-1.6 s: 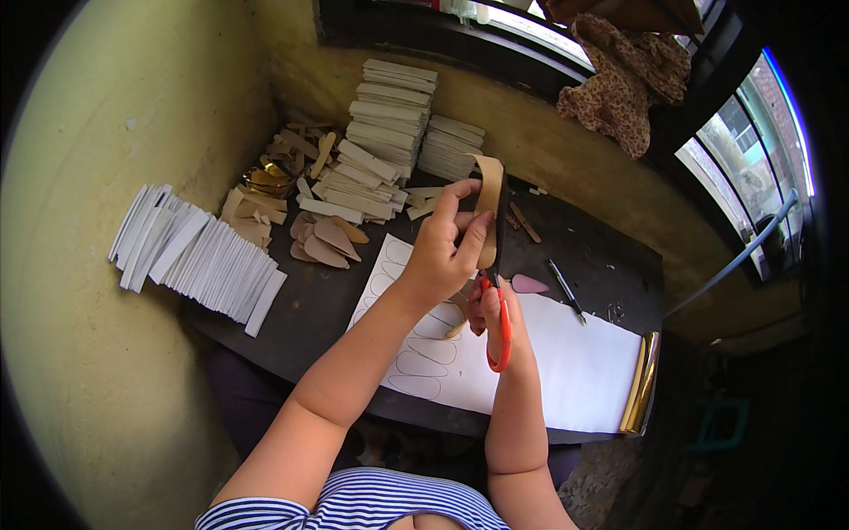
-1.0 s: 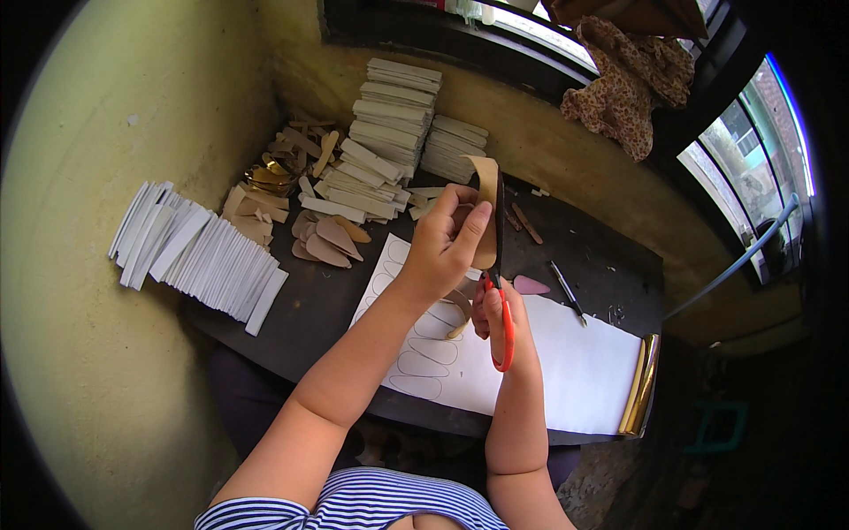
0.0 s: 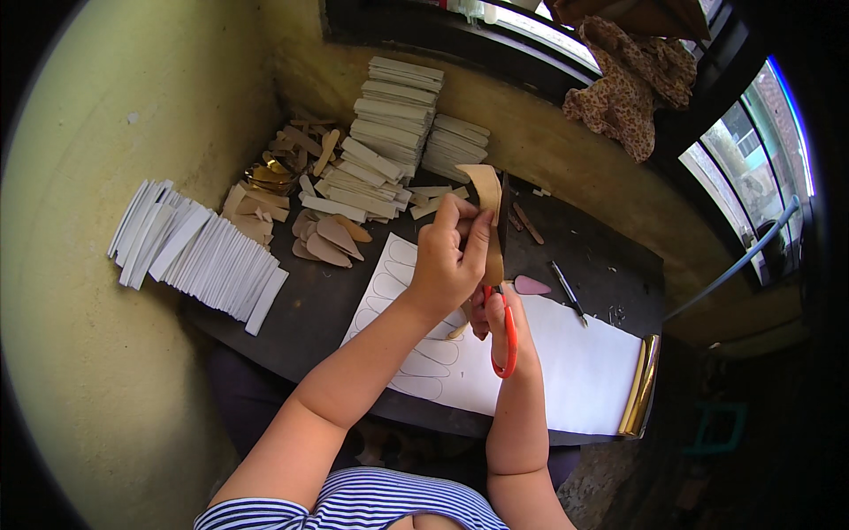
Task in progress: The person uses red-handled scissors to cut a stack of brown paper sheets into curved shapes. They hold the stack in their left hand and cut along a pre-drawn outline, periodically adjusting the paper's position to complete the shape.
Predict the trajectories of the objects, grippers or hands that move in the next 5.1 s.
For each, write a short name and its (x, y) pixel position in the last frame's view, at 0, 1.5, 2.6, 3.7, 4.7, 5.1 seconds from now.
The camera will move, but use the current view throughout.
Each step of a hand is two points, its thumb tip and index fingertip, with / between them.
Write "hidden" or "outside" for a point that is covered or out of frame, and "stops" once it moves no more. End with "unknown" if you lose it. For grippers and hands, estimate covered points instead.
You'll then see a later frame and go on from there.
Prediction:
left hand: (488, 217)/(475, 223) (471, 205)/(460, 209) (483, 210)/(470, 217) (479, 207)/(468, 211) (485, 215)/(476, 216) (475, 202)/(468, 201)
right hand: (495, 289)/(477, 305) (478, 298)/(462, 296) (493, 287)/(476, 305) (494, 285)/(476, 306) (491, 286)/(474, 299) (471, 297)/(467, 301)

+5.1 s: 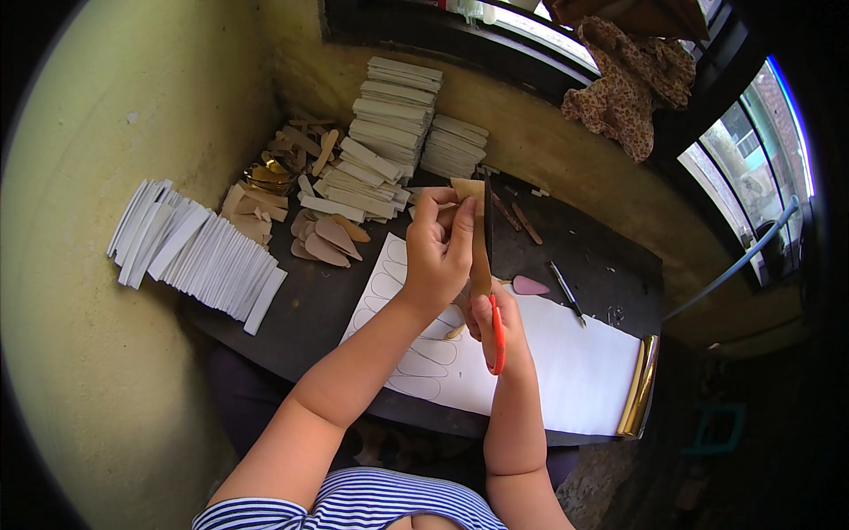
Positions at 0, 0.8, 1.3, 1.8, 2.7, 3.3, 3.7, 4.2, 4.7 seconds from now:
brown paper strip with drawn outline: (478, 232) (483, 237) (480, 236) (490, 241) (486, 239) (493, 243) (484, 249) stops
left hand: (473, 202)/(466, 201) (478, 216)/(466, 214) (474, 207)/(466, 213) (483, 215)/(470, 229) (479, 210)/(468, 227) (488, 219)/(475, 233) (482, 207)/(479, 220) (491, 219)/(489, 229) (488, 219)/(485, 228)
right hand: (469, 297)/(465, 301) (482, 292)/(465, 301) (472, 289)/(462, 300) (475, 297)/(462, 288) (481, 290)/(466, 298) (494, 285)/(475, 305) (485, 286)/(474, 302) stops

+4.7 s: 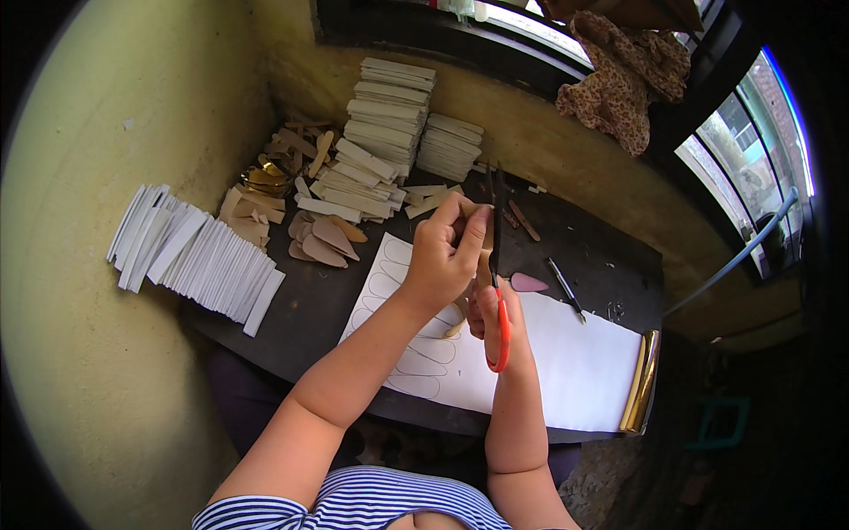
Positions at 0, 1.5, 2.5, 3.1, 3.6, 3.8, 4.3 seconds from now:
red-handled scissors: (497, 284) (547, 264) (580, 291) (610, 288) (609, 286) (611, 286) (574, 275)
brown paper strip with drawn outline: (484, 246) (439, 255) (430, 277) (430, 277) (430, 277) (430, 277) (463, 285)
left hand: (483, 216)/(480, 225) (463, 213)/(454, 219) (506, 259)/(513, 244) (495, 273)/(516, 257) (536, 255)/(548, 244) (544, 243)/(551, 232) (458, 280)/(452, 259)
right hand: (479, 284)/(468, 293) (550, 251)/(524, 277) (577, 282)/(559, 302) (633, 278)/(585, 287) (630, 277)/(581, 287) (631, 278)/(582, 287) (586, 264)/(547, 282)

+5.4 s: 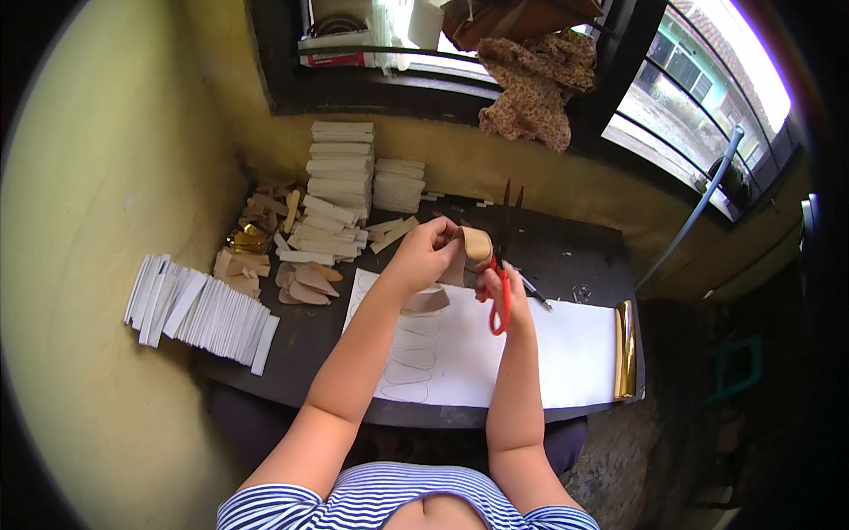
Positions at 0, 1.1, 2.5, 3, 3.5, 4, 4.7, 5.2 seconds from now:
red-handled scissors: (500, 268) (498, 223) (549, 215) (459, 229) (443, 231) (408, 247) (417, 239) (417, 238)
brown paper strip with drawn outline: (472, 245) (445, 250) (461, 217) (421, 159) (377, 185) (318, 177) (329, 180) (328, 178)
left hand: (463, 242)/(463, 242) (426, 265)/(433, 218) (425, 241)/(421, 222) (425, 209)/(427, 186) (411, 199)/(413, 189) (366, 187)/(358, 172) (385, 186)/(375, 175) (382, 182)/(372, 178)
right hand: (482, 268)/(479, 272) (446, 234)/(451, 227) (508, 236)/(517, 221) (425, 257)/(462, 225) (405, 263)/(438, 232) (391, 284)/(391, 257) (407, 276)/(398, 257) (410, 273)/(403, 258)

